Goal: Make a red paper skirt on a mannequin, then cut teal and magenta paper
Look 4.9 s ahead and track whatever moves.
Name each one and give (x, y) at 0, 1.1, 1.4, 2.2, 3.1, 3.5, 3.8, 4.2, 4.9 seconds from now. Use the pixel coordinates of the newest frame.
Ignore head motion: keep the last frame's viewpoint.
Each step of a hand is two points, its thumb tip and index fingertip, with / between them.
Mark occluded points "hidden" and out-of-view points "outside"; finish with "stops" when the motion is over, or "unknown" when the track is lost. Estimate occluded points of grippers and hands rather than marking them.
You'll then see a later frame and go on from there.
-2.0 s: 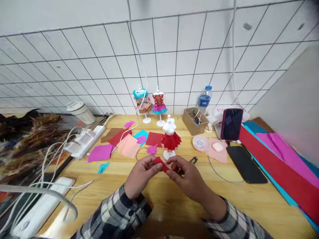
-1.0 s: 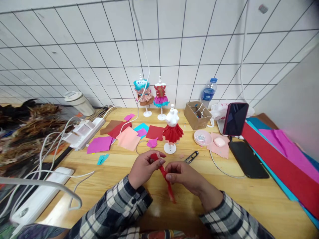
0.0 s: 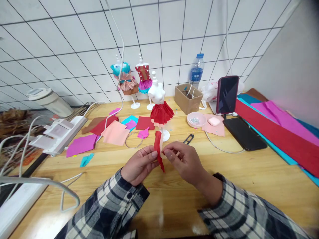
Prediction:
red paper strip with peach edge: (159, 149) (158, 161) (160, 158) (158, 159) (159, 157) (158, 153) (159, 156) (162, 152) (158, 157)
left hand: (158, 152)/(160, 151) (161, 151)/(155, 152) (161, 152)/(155, 153) (163, 153)/(160, 153) (163, 151)/(158, 150) (161, 150)/(157, 148) (159, 148)/(158, 146) (166, 159)/(163, 160) (158, 151)/(158, 150)
right hand: (163, 154)/(162, 155) (160, 158)/(159, 154) (158, 161)/(162, 161) (159, 159)/(161, 159) (160, 158)/(166, 158) (157, 159)/(159, 157) (159, 156)/(164, 156) (162, 153)/(165, 151) (158, 169)/(158, 145)

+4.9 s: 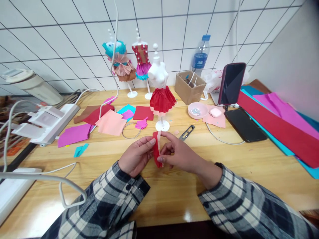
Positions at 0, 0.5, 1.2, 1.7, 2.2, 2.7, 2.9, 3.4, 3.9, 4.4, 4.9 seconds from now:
red paper strip with peach edge: (157, 147) (161, 144) (167, 150) (149, 144) (144, 138) (148, 143) (149, 140) (150, 142) (149, 141) (154, 146) (151, 143)
black thread snips: (187, 133) (187, 133) (187, 133) (179, 137) (176, 134) (161, 147) (160, 149) stops
left hand: (157, 141)/(157, 141) (162, 146)/(159, 143) (173, 162)/(170, 164) (145, 138)/(144, 131) (150, 142)/(138, 124) (153, 144)/(139, 125) (155, 145)/(138, 125) (155, 146)/(137, 125) (155, 146)/(134, 124) (156, 146)/(137, 125) (154, 145)/(131, 125)
right hand: (157, 160)/(156, 135) (165, 136)/(167, 138) (163, 141)/(165, 141) (190, 137)/(177, 133) (173, 137)/(171, 136) (162, 150)/(162, 158) (160, 154)/(162, 160) stops

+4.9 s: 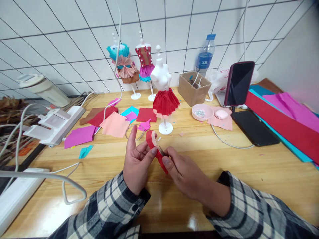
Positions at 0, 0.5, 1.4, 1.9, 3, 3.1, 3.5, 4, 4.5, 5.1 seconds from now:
red paper strip with peach edge: (155, 146) (165, 151) (157, 147) (149, 141) (148, 142) (149, 143) (149, 143) (149, 142) stops
black thread snips: (162, 152) (180, 149) (176, 152) (172, 142) (163, 157) (164, 157) (164, 156) (164, 154) stops
left hand: (158, 149)/(134, 127) (167, 160)/(150, 133) (166, 156)/(164, 141) (157, 147)/(150, 130) (157, 147)/(150, 128) (157, 148)/(150, 129) (157, 147)/(149, 130) (157, 147)/(150, 131) (157, 147)/(150, 132) (161, 150)/(154, 136)
right hand: (163, 159)/(165, 163) (166, 155)/(168, 156) (167, 159)/(170, 148) (176, 144)/(168, 148) (163, 160)/(162, 168) (162, 160)/(163, 168) (163, 158)/(163, 166) (163, 158)/(165, 166) stops

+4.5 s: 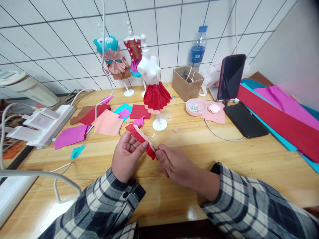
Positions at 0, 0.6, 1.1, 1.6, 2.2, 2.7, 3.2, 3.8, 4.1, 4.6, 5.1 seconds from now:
red paper strip with peach edge: (141, 138) (143, 138) (143, 138) (141, 139) (141, 138) (144, 139) (145, 140) (145, 143) (148, 143) stops
left hand: (149, 143)/(142, 129) (153, 146)/(146, 132) (152, 146)/(145, 130) (150, 144)/(141, 127) (151, 144)/(141, 128) (155, 149)/(143, 124) (156, 149)/(143, 125) (150, 146)/(138, 123) (153, 148)/(139, 125) (150, 147)/(138, 126) (149, 146)/(136, 125)

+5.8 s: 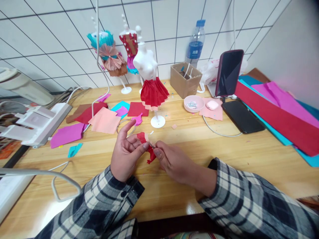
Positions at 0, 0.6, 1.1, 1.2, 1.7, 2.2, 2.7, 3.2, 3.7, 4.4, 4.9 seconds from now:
red paper strip with peach edge: (148, 145) (148, 146) (148, 147) (150, 147) (149, 147) (151, 147) (151, 148) (151, 150) (152, 152) stops
left hand: (150, 144)/(135, 121) (151, 144)/(135, 122) (149, 142)/(133, 122) (148, 141)/(133, 122) (148, 141)/(135, 123) (152, 145)/(139, 126) (153, 145)/(139, 126) (148, 142)/(134, 125) (151, 143)/(137, 127) stops

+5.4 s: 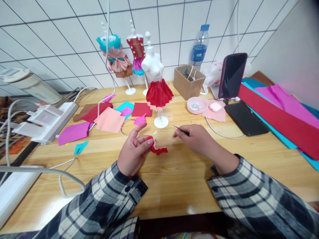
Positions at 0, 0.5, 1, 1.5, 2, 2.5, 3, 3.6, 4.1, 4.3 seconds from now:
red paper strip with peach edge: (156, 148) (153, 147) (155, 134) (172, 154) (173, 155) (157, 146) (145, 134) (146, 134) (140, 131) (141, 131)
black thread snips: (182, 131) (169, 143) (180, 128) (185, 140) (189, 123) (179, 117) (171, 141) (170, 139) (158, 142) (158, 144)
left hand: (155, 142)/(146, 124) (140, 132)/(127, 119) (136, 130)/(124, 119) (167, 166)/(167, 164) (172, 173)/(174, 177) (159, 150)/(161, 138) (155, 143)/(137, 121) (160, 145)/(138, 120) (152, 139)/(133, 119) (152, 140)/(134, 119)
right hand: (175, 134)/(174, 138) (160, 155)/(161, 152) (171, 137)/(171, 136) (180, 152)/(176, 152) (180, 132)/(178, 131) (175, 122)/(171, 124) (157, 147)/(159, 145) (159, 147)/(162, 146) (157, 150)/(162, 158) (158, 150)/(161, 159)

